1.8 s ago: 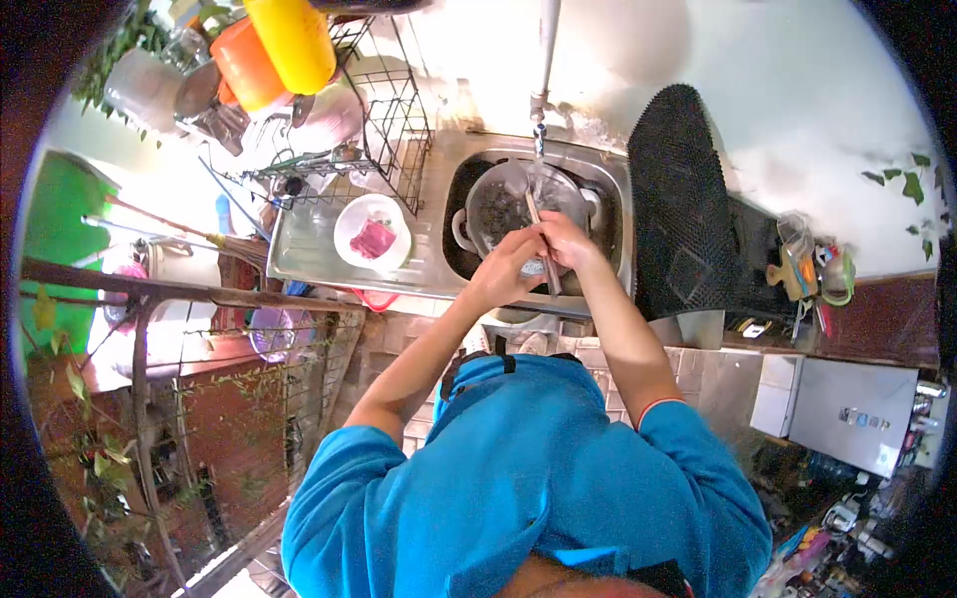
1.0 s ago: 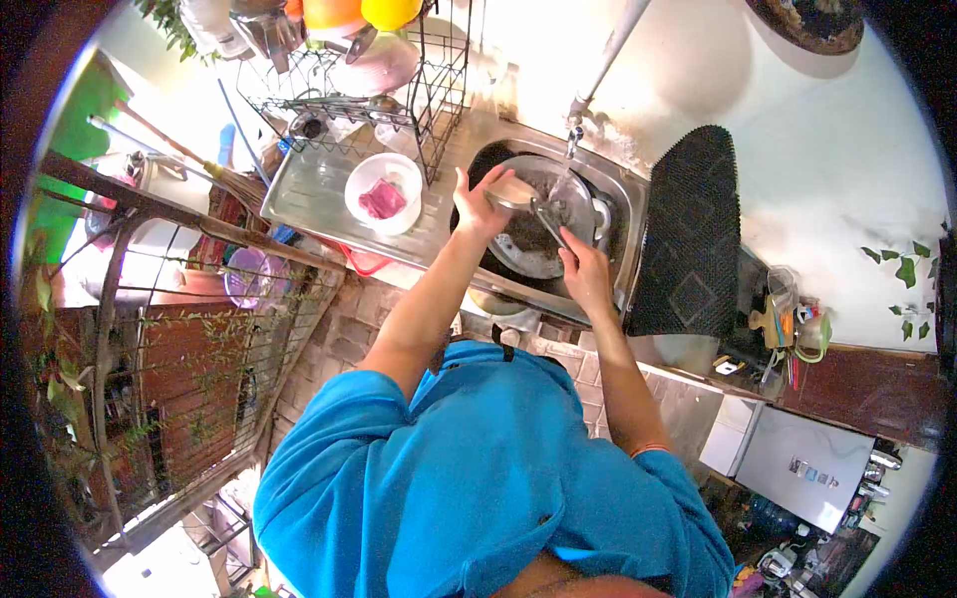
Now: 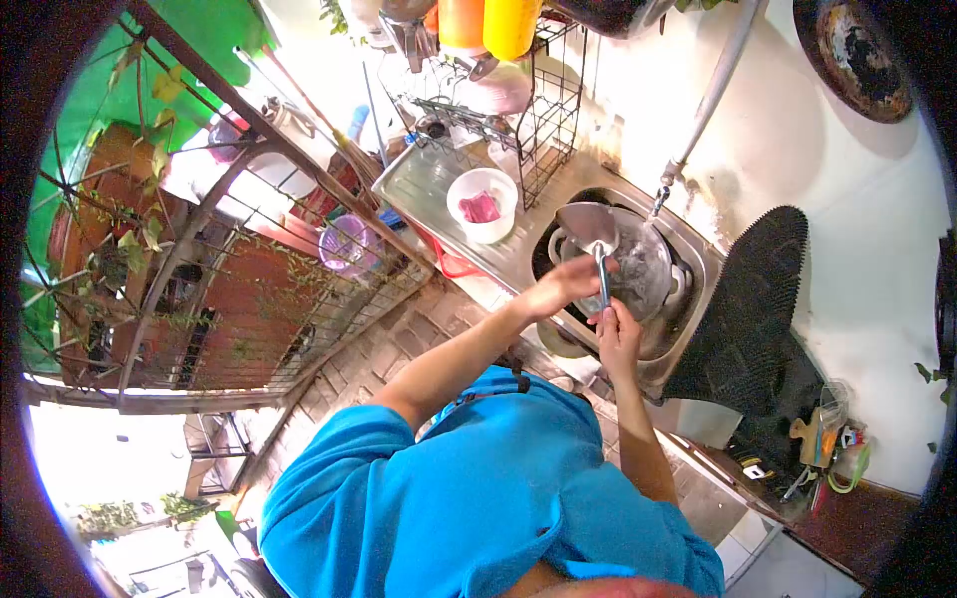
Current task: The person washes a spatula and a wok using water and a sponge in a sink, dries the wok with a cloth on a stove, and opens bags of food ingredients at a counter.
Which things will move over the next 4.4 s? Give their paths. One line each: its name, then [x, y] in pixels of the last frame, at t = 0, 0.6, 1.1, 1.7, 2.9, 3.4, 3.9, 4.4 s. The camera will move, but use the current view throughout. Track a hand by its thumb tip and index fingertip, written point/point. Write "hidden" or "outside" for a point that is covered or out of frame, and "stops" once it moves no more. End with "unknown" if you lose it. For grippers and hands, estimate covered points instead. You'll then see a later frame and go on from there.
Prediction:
metal spatula: [600, 260] [433, 148] [454, 100] [478, 86] [478, 109] stops
two-handled metal wok: [622, 268] [622, 268] [622, 268] [622, 268] [619, 265] [618, 271] [623, 272] [600, 243]
left hand: [594, 275]/[608, 261] [418, 147]/[423, 146] [445, 95]/[451, 92] [461, 87]/[467, 85] [569, 251]/[546, 243] [563, 258]/[559, 260] [574, 266]/[572, 273] [551, 248]/[548, 244]
right hand: [604, 311]/[602, 298] [548, 274]/[551, 261] [521, 277]/[525, 269] [534, 286]/[540, 275] [620, 347]/[626, 340] [620, 355]/[626, 350] [616, 365]/[623, 360] [612, 364]/[616, 359]

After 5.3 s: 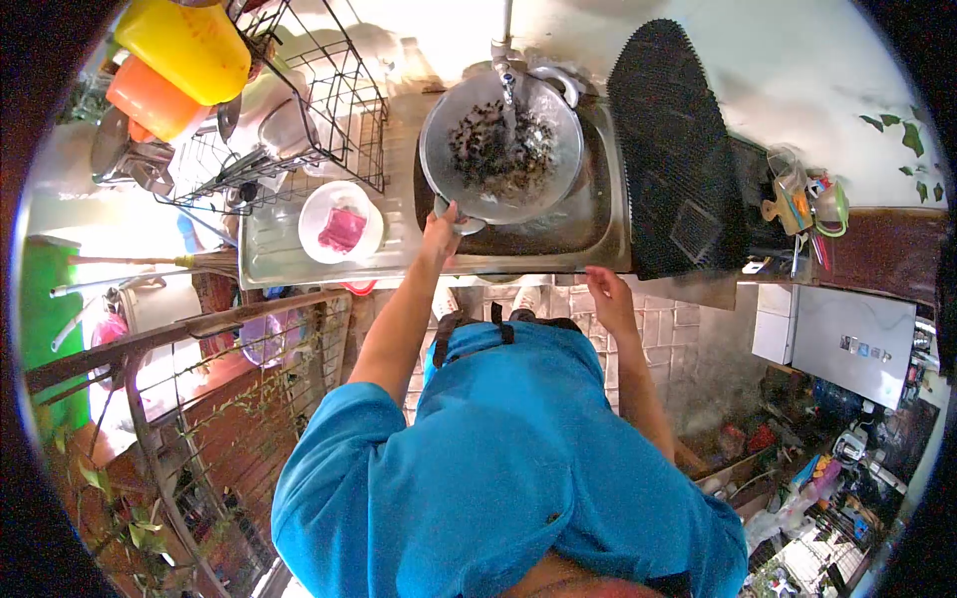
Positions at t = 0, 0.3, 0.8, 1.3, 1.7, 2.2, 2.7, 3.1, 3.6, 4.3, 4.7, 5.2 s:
two-handled metal wok: [501, 148] [505, 145] [487, 155] [502, 160] [531, 164] [534, 191] [544, 206] [550, 211] [510, 191] [523, 192] [537, 211] [510, 226]
left hand: [454, 201]/[456, 200] [459, 197]/[461, 195] [447, 205]/[443, 201] [451, 212]/[450, 209] [465, 208]/[472, 208] [461, 234]/[468, 237] [470, 257]/[476, 257] [471, 263]/[478, 263] [459, 240]/[462, 233] [461, 246]/[465, 248] [465, 270]/[465, 275] [433, 279]/[435, 276]
right hand: [589, 279]/[589, 269] [597, 283]/[598, 276] [596, 285]/[596, 277] [592, 284]/[591, 278] [604, 290]/[603, 283] [597, 290]/[598, 279] [591, 289]/[594, 275] [591, 290]/[594, 277] [586, 290]/[587, 278] [588, 288]/[588, 278] [589, 281]/[591, 266] [616, 197]/[615, 184]

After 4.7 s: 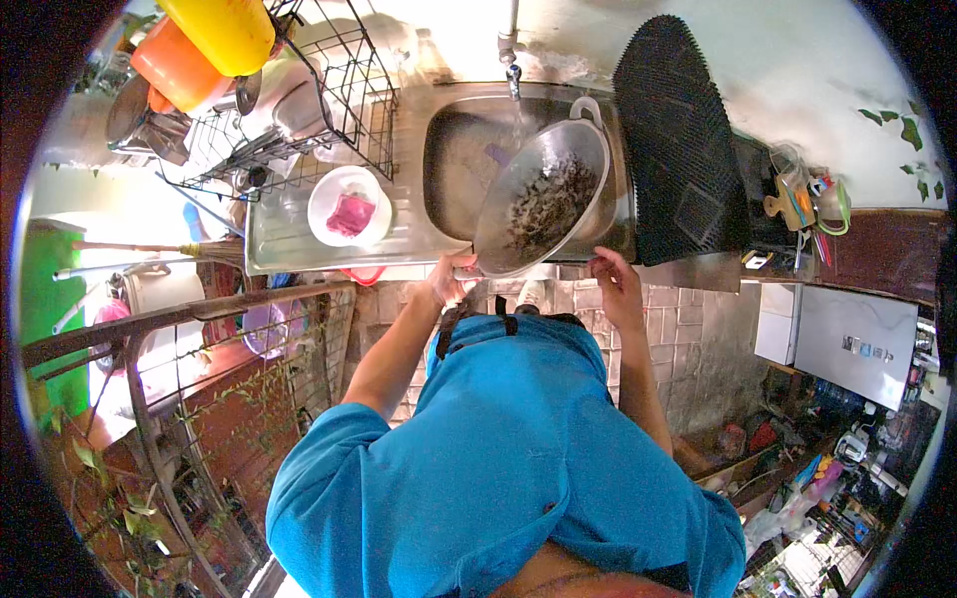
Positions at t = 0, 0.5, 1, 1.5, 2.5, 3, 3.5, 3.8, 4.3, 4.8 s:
two-handled metal wok: [544, 199] [518, 212] [511, 231] [498, 224] [471, 229] [470, 219] [478, 210] [478, 205] [496, 199] [503, 184]
pink sponge: [351, 214] [351, 214] [351, 214] [351, 214] [357, 214] [337, 203] [463, 190] [504, 218] [497, 177] [459, 167]
left hand: [473, 256]/[472, 261] [440, 264]/[442, 261] [433, 272]/[435, 265] [435, 272]/[440, 257] [434, 265]/[433, 246] [434, 264]/[435, 248] [438, 258]/[437, 241] [436, 258]/[432, 241] [452, 256]/[445, 233] [461, 252]/[453, 222]
right hand: [595, 265]/[598, 251] [622, 180]/[621, 168] [506, 85]/[497, 66] [493, 73]/[521, 68] [364, 219]/[361, 221] [333, 205]/[338, 208] [461, 200]/[459, 196] [497, 227]/[502, 224] [493, 181]/[502, 168] [452, 180]/[460, 144]

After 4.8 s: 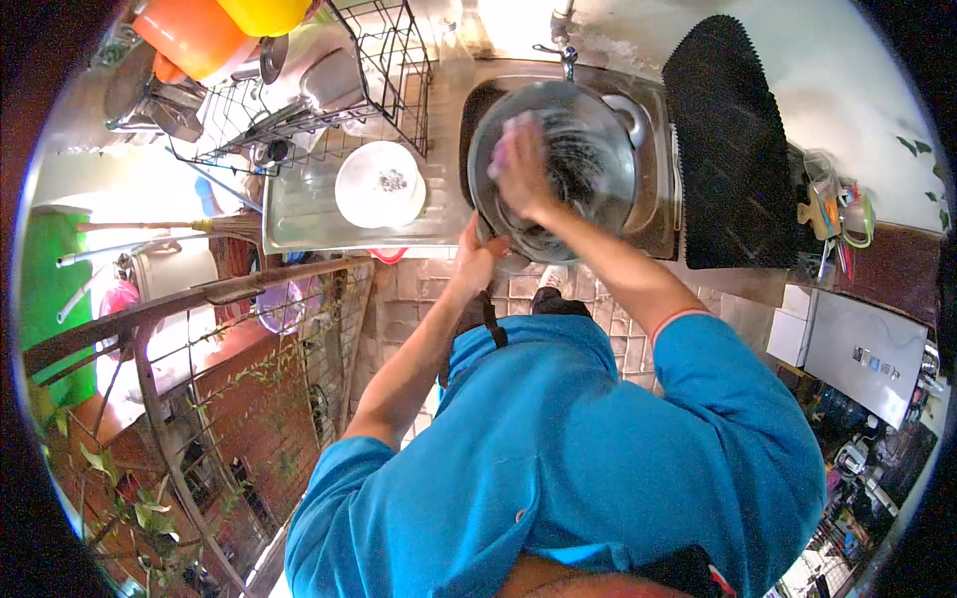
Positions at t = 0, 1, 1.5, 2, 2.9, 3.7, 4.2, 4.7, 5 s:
two-handled metal wok: [553, 172] [567, 182] [582, 186] [580, 158] [527, 147] [559, 146] [546, 144] [596, 169] [517, 136]
pink sponge: [504, 149] [519, 115] [565, 83] [538, 97] [590, 103] [455, 204] [548, 213] [501, 106] [552, 170]
left hand: [505, 241]/[497, 208] [493, 268]/[492, 226] [501, 251]/[496, 206] [489, 247]/[470, 196] [465, 274]/[444, 215] [468, 229]/[469, 194] [472, 236]/[441, 204] [508, 283]/[488, 223] [459, 272]/[432, 219]
right hand: [496, 162]/[507, 125] [504, 131]/[498, 97] [549, 89]/[579, 48] [528, 119]/[545, 78] [583, 110]/[604, 78] [470, 224]/[461, 163] [551, 232]/[538, 209] [499, 111]/[511, 55] [547, 190]/[539, 147]

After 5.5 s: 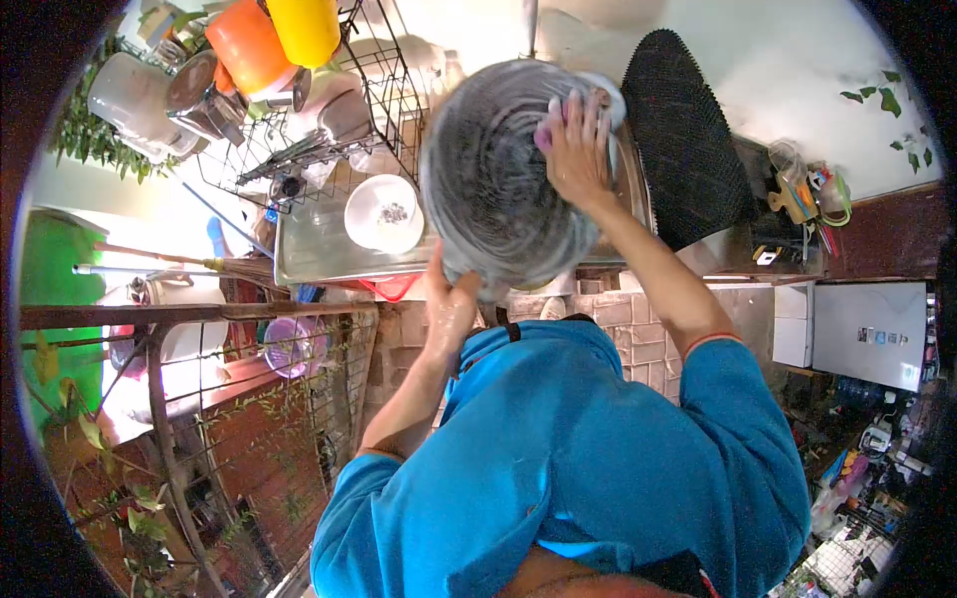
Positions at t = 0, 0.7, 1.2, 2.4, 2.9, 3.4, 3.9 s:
two-handled metal wok: [516, 173] [539, 177] [512, 167] [500, 187] [492, 200] [500, 200] [492, 224]
pink sponge: [547, 133] [500, 123] [556, 115] [537, 194] [566, 200] [498, 230] [567, 177]
left hand: [466, 277]/[443, 236] [483, 273]/[477, 224] [458, 270]/[453, 229] [455, 274]/[452, 233] [449, 279]/[444, 238] [457, 278]/[456, 242] [456, 284]/[450, 254]
right hand: [538, 139]/[545, 106] [495, 116]/[511, 72] [550, 119]/[559, 84] [522, 200]/[523, 177] [565, 213]/[544, 188] [497, 238]/[478, 213] [554, 180]/[550, 167]

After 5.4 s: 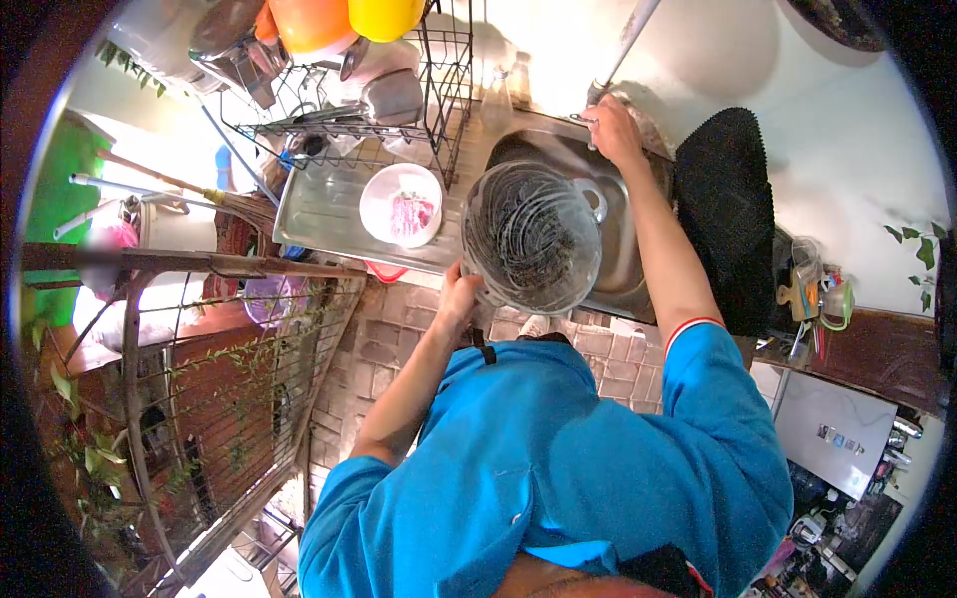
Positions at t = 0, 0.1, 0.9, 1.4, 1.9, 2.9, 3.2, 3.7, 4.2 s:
two-handled metal wok: [531, 238] [532, 236] [544, 229] [548, 222] [551, 212] [554, 216] [559, 219] [546, 203] [529, 182]
left hand: [483, 278]/[488, 263] [483, 275]/[489, 262] [494, 271]/[495, 253] [507, 267]/[504, 250] [513, 263]/[514, 236] [514, 258]/[517, 232] [517, 259]/[520, 234] [509, 252]/[509, 224] [501, 252]/[491, 219]
right hand: [595, 122]/[586, 113] [595, 122]/[586, 115] [600, 162]/[598, 155] [564, 143]/[547, 149] [578, 130]/[565, 134] [551, 146]/[534, 151] [547, 150]/[530, 156] [563, 166]/[559, 165] [568, 170]/[566, 175]

